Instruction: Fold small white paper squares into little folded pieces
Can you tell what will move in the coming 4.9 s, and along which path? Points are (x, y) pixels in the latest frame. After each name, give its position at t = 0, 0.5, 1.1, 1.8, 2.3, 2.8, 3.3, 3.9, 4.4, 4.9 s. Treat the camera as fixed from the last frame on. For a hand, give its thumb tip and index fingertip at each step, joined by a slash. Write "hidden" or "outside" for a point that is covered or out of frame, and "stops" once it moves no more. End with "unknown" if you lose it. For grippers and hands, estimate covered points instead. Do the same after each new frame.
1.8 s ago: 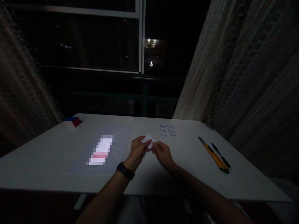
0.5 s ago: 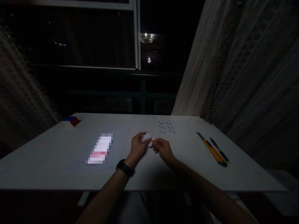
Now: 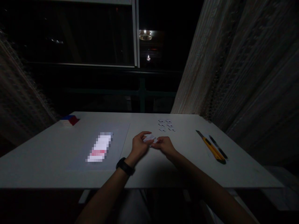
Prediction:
white folded paper: (149, 139) (151, 140) (153, 143) (151, 142) (150, 142) (152, 142) (153, 144) (153, 139) (152, 143) (151, 138)
left hand: (154, 141)/(151, 134) (155, 141)/(152, 135) (155, 139)/(152, 136) (156, 141)/(153, 136) (155, 140)/(151, 135) (154, 137)/(151, 135) (154, 137)/(152, 141) (153, 137)/(151, 138) (154, 137)/(151, 137) (154, 141)/(149, 132)
right hand: (151, 145)/(156, 145) (152, 145)/(156, 146) (151, 146)/(154, 147) (150, 147)/(153, 147) (148, 148)/(153, 149) (149, 144)/(155, 148) (153, 138)/(156, 144) (155, 137)/(156, 135) (153, 142)/(155, 139) (154, 139)/(157, 138)

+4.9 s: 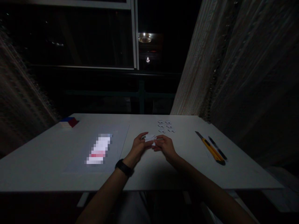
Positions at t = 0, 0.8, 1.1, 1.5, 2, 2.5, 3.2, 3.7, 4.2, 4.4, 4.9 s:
left hand: (153, 142)/(148, 133) (154, 144)/(150, 139) (154, 144)/(151, 137) (155, 144)/(151, 139) (153, 143)/(150, 137) (153, 143)/(151, 137) (153, 145)/(152, 139) (155, 143)/(154, 142) (157, 144)/(155, 143) (157, 144)/(155, 141) (154, 141)/(152, 136)
right hand: (154, 141)/(156, 139) (155, 141)/(154, 142) (155, 141)/(154, 142) (155, 141)/(154, 142) (156, 141)/(153, 141) (159, 143)/(153, 143) (158, 148)/(153, 146) (158, 150)/(154, 149) (160, 149)/(155, 148) (160, 149)/(155, 148) (157, 140)/(157, 148)

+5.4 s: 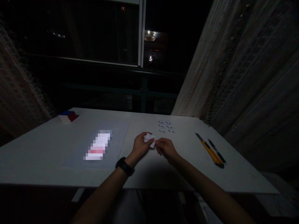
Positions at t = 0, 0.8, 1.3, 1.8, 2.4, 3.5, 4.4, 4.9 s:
white folded paper: (150, 139) (151, 140) (153, 141) (153, 142) (155, 144) (157, 143) (157, 143) (155, 145)
left hand: (155, 139)/(152, 135) (155, 139)/(152, 139) (155, 137)/(153, 142) (155, 139)/(153, 144) (155, 137)/(154, 145) (156, 139)/(153, 146) (157, 140)/(155, 145) (159, 140)/(157, 146)
right hand: (155, 141)/(157, 145) (155, 140)/(157, 144) (157, 139)/(157, 144) (156, 140)/(156, 146) (156, 143)/(160, 147) (157, 144)/(158, 146) (162, 143)/(161, 139) (159, 143)/(157, 143)

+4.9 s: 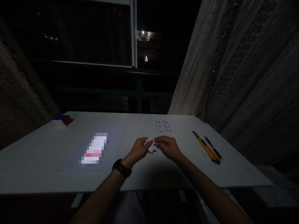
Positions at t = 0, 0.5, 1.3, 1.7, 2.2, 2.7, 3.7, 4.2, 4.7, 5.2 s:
white folded paper: (151, 146) (153, 147) (153, 147) (153, 148) (155, 148) (154, 148) (150, 139) (151, 147) stops
left hand: (155, 141)/(153, 146) (155, 143)/(154, 148) (156, 146)/(151, 149) (157, 147)/(151, 149) (155, 145)/(153, 145) (154, 142)/(153, 146) (151, 140)/(148, 133) (154, 141)/(150, 141) stops
right hand: (155, 143)/(154, 143) (156, 141)/(156, 143) (155, 143)/(156, 143) (154, 143)/(157, 144) (155, 143)/(161, 139) (155, 146)/(158, 140) (156, 141)/(156, 142) (154, 143)/(153, 145) stops

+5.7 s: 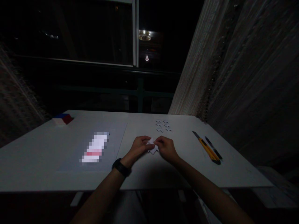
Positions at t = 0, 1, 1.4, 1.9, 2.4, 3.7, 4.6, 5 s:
left hand: (156, 146)/(153, 141) (155, 147)/(154, 143) (154, 144)/(153, 143) (155, 146)/(154, 144) (155, 147)/(154, 142) (155, 150)/(153, 141) (154, 143)/(150, 147) (154, 143)/(150, 146)
right hand: (155, 142)/(155, 144) (155, 142)/(155, 143) (154, 143)/(155, 142) (155, 143)/(156, 144) (156, 143)/(156, 144) (153, 147)/(154, 143) (154, 144)/(156, 138) (154, 143)/(156, 139)

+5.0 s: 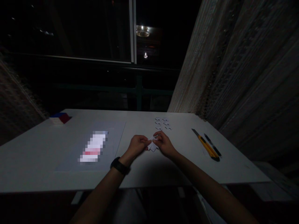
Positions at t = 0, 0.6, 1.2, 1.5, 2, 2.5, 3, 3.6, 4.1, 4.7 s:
white folded paper: (153, 145) (154, 148) (152, 147) (152, 147) (153, 147) (149, 139) (151, 140) (150, 140) (149, 139) (151, 138)
left hand: (153, 141)/(149, 145) (156, 144)/(153, 146) (152, 144)/(150, 146) (152, 145)/(150, 148) (153, 143)/(150, 146) (151, 137)/(147, 138) (154, 142)/(150, 142) (151, 137)/(147, 140) (150, 137)/(146, 139) (150, 137)/(149, 138)
right hand: (153, 141)/(155, 137) (155, 143)/(159, 138) (152, 147)/(154, 140) (152, 150)/(153, 141) (154, 150)/(155, 140) (152, 142)/(153, 137) (154, 143)/(152, 138) (152, 145)/(150, 139) (151, 145)/(149, 140) (152, 143)/(152, 139)

